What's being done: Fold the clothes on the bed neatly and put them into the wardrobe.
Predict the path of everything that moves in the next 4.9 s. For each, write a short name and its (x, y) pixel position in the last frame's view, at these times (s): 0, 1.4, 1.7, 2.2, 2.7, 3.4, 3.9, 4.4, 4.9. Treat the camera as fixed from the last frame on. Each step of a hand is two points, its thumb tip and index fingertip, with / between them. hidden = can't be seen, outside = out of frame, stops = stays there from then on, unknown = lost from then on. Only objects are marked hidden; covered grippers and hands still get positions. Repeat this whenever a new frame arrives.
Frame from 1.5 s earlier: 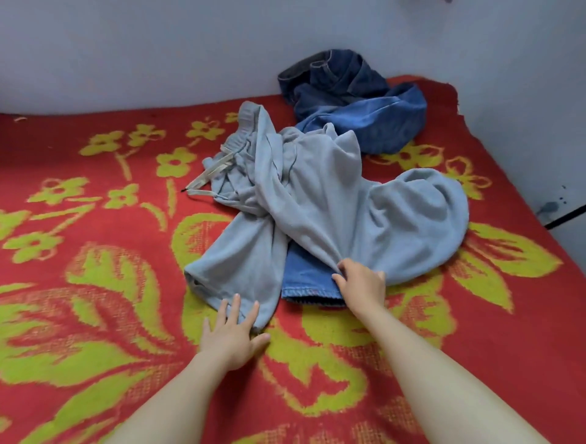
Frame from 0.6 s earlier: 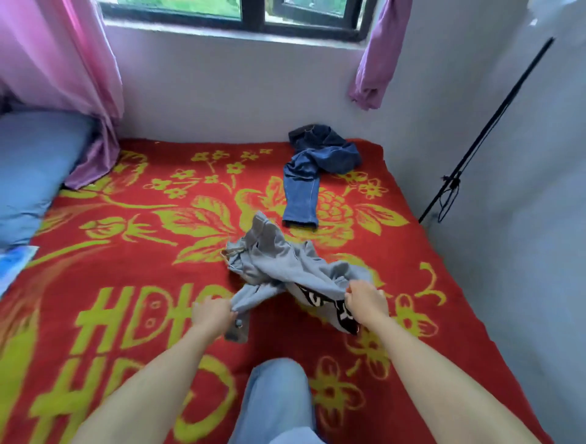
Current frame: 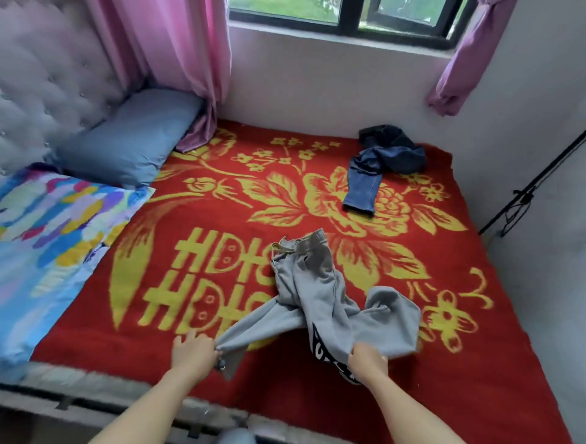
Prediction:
grey sweatpants: (320, 307) (283, 303) (288, 295) (283, 289) (248, 250) (219, 259) (305, 300) (262, 316) (88, 221)
left hand: (216, 344)/(212, 347) (208, 276)/(206, 266) (199, 275)/(197, 265) (201, 276)/(197, 267) (235, 240)/(236, 194) (192, 194)/(195, 193) (313, 145)/(318, 126) (227, 243)/(222, 241) outside
right hand: (356, 354)/(353, 356) (308, 262)/(317, 249) (306, 253)/(315, 236) (314, 243)/(314, 242) (307, 180)/(298, 165) (380, 158)/(370, 142) outside (398, 213)/(397, 202) (36, 83)/(35, 67)

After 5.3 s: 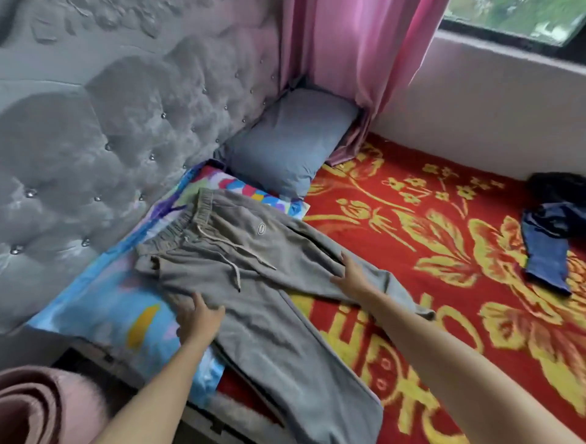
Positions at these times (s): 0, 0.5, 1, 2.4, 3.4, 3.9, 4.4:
grey sweatpants: (266, 288) (277, 295) (279, 304) (301, 315) (302, 297) (309, 290) (306, 293)
left hand: (221, 306)/(192, 292) (296, 424)/(270, 416) (321, 442)/outside outside/(357, 419) (338, 360)/(340, 335) (340, 313)/(344, 294) (332, 318)/(338, 303)
right hand: (330, 277)/(342, 252) (381, 434)/(389, 416) (365, 435)/(370, 428) (403, 435)/(410, 440) (413, 355)/(417, 344) (437, 314)/(436, 317) (435, 325)/(440, 332)

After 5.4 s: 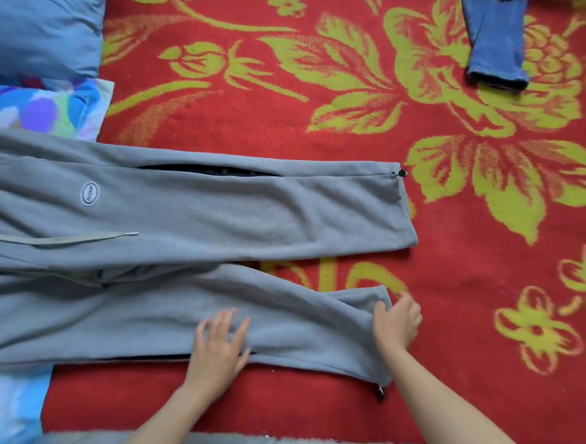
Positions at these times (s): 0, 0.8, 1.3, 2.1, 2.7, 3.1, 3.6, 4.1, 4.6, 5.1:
grey sweatpants: (174, 252) (177, 274) (180, 275) (153, 264) (145, 240) (105, 271) (167, 305) (151, 310) (163, 310) (177, 313)
left hand: (248, 345)/(245, 317) (270, 403)/(276, 373) outside/(265, 376) (16, 219)/(17, 186) outside outside outside outside/(18, 296) (197, 370)/(203, 370) (211, 393)/(250, 364)
right hand: (382, 307)/(398, 296) (414, 299)/(423, 298) (419, 355)/(435, 356) (258, 203)/(267, 181) (287, 187)/(285, 185) (267, 269)/(266, 262) (274, 405)/(276, 356) (286, 317)/(295, 305) (381, 349)/(390, 333) (417, 394)/(419, 395)

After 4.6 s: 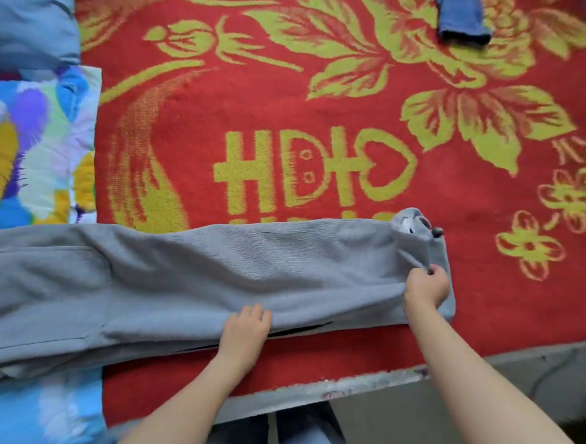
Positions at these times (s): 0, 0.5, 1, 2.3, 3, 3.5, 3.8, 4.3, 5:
grey sweatpants: (201, 288) (217, 289) (213, 284) (213, 284) (261, 273) (221, 281) stops
left hand: (255, 330)/(259, 331) (272, 349)/(302, 317) (273, 358)/(285, 319) (286, 357)/(281, 310) (382, 323)/(373, 273) (246, 266)/(273, 267) (275, 294)/(269, 280) (282, 301)/(276, 272) (265, 308)/(266, 303)
right hand: (419, 278)/(421, 265) (451, 312)/(455, 311) (430, 292)/(436, 295) (332, 310)/(337, 282) (444, 248)/(456, 259) (291, 322)/(297, 299) (330, 295)/(331, 279) (264, 227)/(274, 215) (307, 246)/(317, 227)

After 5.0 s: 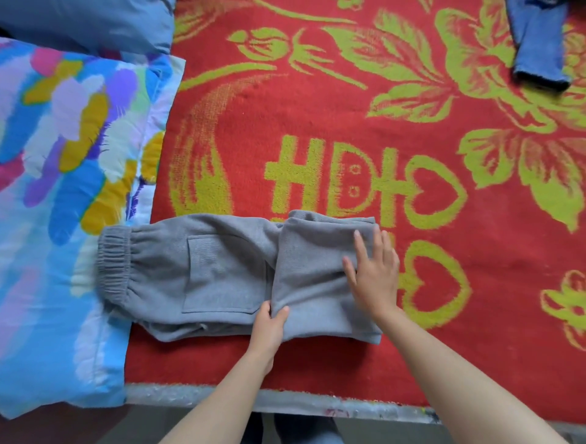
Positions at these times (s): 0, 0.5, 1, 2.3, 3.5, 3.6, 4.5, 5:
grey sweatpants: (247, 276) (246, 275) (268, 269) (205, 262) outside hidden outside outside
left hand: (287, 308)/(289, 303) (280, 315)/(265, 280) (293, 304)/(301, 299) (181, 302)/(204, 286) unknown
right hand: (341, 257)/(352, 241) (358, 288)/(366, 281) (332, 247)/(346, 241) (244, 298)/(225, 287) unknown

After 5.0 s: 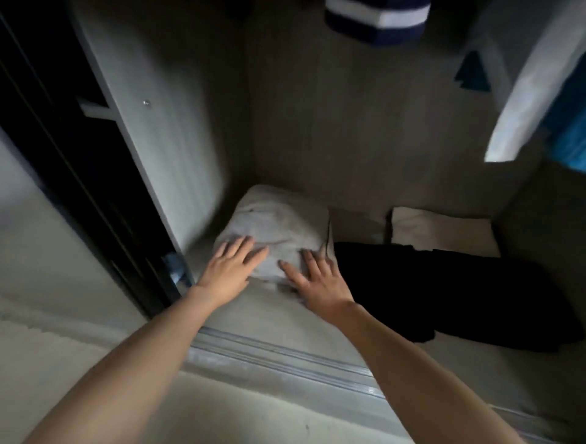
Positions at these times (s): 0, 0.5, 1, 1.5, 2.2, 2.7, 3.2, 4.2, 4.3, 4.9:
grey sweatpants: (277, 236) (269, 257) (269, 257) (269, 257) hidden hidden hidden hidden hidden hidden
left hand: (241, 285)/(261, 246) (251, 312)/(260, 283) (460, 401)/(426, 284) unknown
right hand: (306, 289)/(286, 255) (306, 326)/(292, 291) outside/(538, 237) unknown

